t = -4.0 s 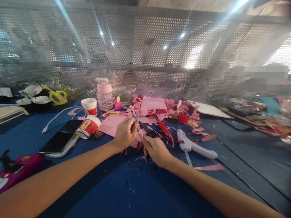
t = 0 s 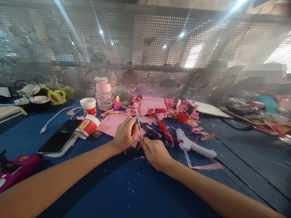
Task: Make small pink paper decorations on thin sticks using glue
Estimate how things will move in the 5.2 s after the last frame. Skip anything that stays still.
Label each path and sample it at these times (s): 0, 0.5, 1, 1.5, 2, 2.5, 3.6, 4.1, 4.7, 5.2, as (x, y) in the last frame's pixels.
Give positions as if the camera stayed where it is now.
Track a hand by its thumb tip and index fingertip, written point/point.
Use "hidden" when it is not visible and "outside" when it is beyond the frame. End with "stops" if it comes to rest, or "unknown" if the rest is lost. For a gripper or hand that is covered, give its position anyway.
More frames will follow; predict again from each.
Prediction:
thin pink paper-wrapped stick: (139, 124) (137, 124) (138, 123) (139, 120) (129, 115) (145, 124) (145, 123) (147, 124) (149, 127) (151, 127)
left hand: (136, 124)/(137, 128) (134, 124)/(135, 128) (129, 115)/(133, 119) (147, 130)/(148, 130) (139, 121)/(140, 125) (151, 135)/(147, 139) (150, 134)/(148, 138) (151, 136)/(150, 139) (153, 143)/(149, 141) (153, 145)/(150, 143)
right hand: (141, 141)/(144, 150) (141, 139)/(145, 151) (141, 138)/(142, 151) (141, 137)/(145, 152) (149, 131)/(147, 137) (150, 125)/(143, 125) (147, 127)/(144, 126) (149, 125)/(146, 121) (148, 126)/(148, 125) (161, 114)/(153, 114)

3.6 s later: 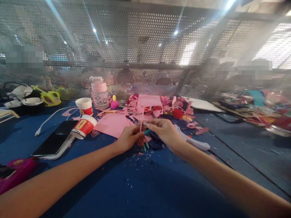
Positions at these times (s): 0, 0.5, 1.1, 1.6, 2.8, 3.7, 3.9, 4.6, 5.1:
thin pink paper-wrapped stick: (142, 121) (144, 121) (145, 124) (147, 124) (138, 119) hidden hidden hidden hidden
large pink paper sheet: (112, 125) (112, 125) (112, 125) (112, 125) (112, 125) (120, 129) (111, 125) (104, 115) (108, 112)
left hand: (146, 131)/(145, 135) (147, 133)/(147, 136) (149, 139)/(146, 138) (150, 141)/(147, 139) (147, 131)/(145, 130) (121, 117)/(117, 113) (134, 126)/(124, 115) (113, 107)/(117, 97) (124, 124)/(127, 116)
right hand: (144, 124)/(140, 123) (145, 121)/(142, 118) (144, 123)/(144, 122) (156, 110)/(148, 111) (144, 125)/(143, 119) (136, 150)/(144, 153) (136, 151)/(143, 154) (135, 155)/(143, 156) (135, 158)/(144, 160)

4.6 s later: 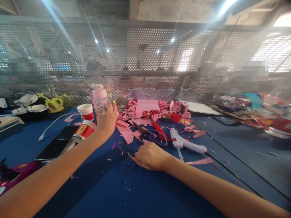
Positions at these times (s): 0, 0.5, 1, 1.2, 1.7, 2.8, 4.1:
large pink paper sheet: (104, 120) (108, 117) (108, 117) (108, 117) (106, 116) (117, 128) (117, 128)
small pink paper strip: hidden hidden hidden hidden hidden (118, 113) (115, 119)
left hand: (112, 112)/(116, 103) (123, 129)/(127, 121) (119, 127)/(127, 122) (120, 127)/(126, 121) (121, 124)/(125, 117) (115, 118)/(116, 106) (118, 104)/(121, 101)
right hand: (133, 158)/(142, 159) (133, 161)/(142, 163) (131, 160)/(141, 162) (145, 126)/(148, 127) (156, 108)/(154, 106) (155, 113)/(150, 99) (148, 134)/(150, 137)

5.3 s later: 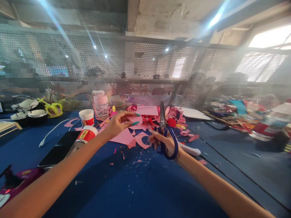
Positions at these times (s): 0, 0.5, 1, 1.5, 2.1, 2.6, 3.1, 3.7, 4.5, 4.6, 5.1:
blue-handled scissors: (164, 130) (167, 131) (163, 131) (161, 133) (158, 138) (157, 139) (156, 140) (156, 139) stops
small pink paper strip: (135, 121) (143, 130) (143, 136) (137, 118) (133, 118) (129, 116) (129, 121) (129, 118) (132, 117) stops
left hand: (134, 124)/(135, 114) (140, 129)/(143, 117) (139, 138)/(144, 134) (130, 122)/(132, 116) (128, 120)/(129, 112) (128, 121)/(131, 111) (130, 126)/(132, 116) (130, 121)/(136, 115) (128, 108)/(128, 109) (130, 110)/(128, 111) (129, 111)/(129, 113)
right hand: (153, 132)/(153, 137) (151, 136)/(158, 137) (149, 139)/(156, 137) (154, 136)/(159, 141) (149, 142)/(159, 148) (150, 142)/(158, 147) (149, 146)/(156, 148) (150, 145)/(158, 147) (150, 142)/(157, 146) stops

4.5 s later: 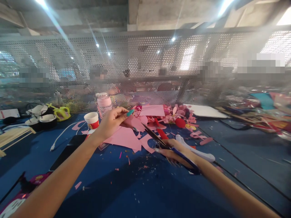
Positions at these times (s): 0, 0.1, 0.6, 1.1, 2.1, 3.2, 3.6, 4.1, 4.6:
blue-handled scissors: (164, 144) (164, 144) (163, 145) (171, 135) (176, 142) (178, 144) (178, 144) (177, 144) (177, 143)
small pink paper strip: (135, 124) (135, 124) (136, 125) (145, 128) (154, 140) stops
left hand: (130, 114)/(131, 114) (132, 116)/(131, 117) (132, 117)/(131, 119) (138, 121)/(136, 126) (148, 133)/(147, 141) (148, 134)/(146, 142) (147, 134)/(147, 142) (146, 134)/(145, 144) (146, 135)/(144, 145)
right hand: (155, 150)/(163, 154) (155, 149)/(163, 155) (154, 150)/(163, 155) (163, 133)/(162, 143) (162, 140)/(166, 150) (162, 140)/(168, 150) (162, 140)/(167, 150) stops

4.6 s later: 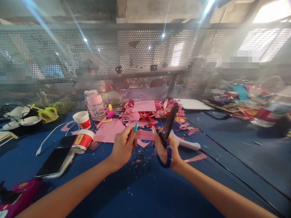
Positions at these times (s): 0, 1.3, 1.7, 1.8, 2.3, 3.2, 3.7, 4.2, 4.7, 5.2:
blue-handled scissors: (165, 134) hidden hidden hidden (151, 142) (152, 142) stops
small pink paper strip: (145, 135) (119, 119) (120, 121) (120, 121) stops
left hand: (136, 129)/(135, 139) (111, 108)/(110, 115) (115, 110)/(113, 116) (115, 111)/(114, 116) stops

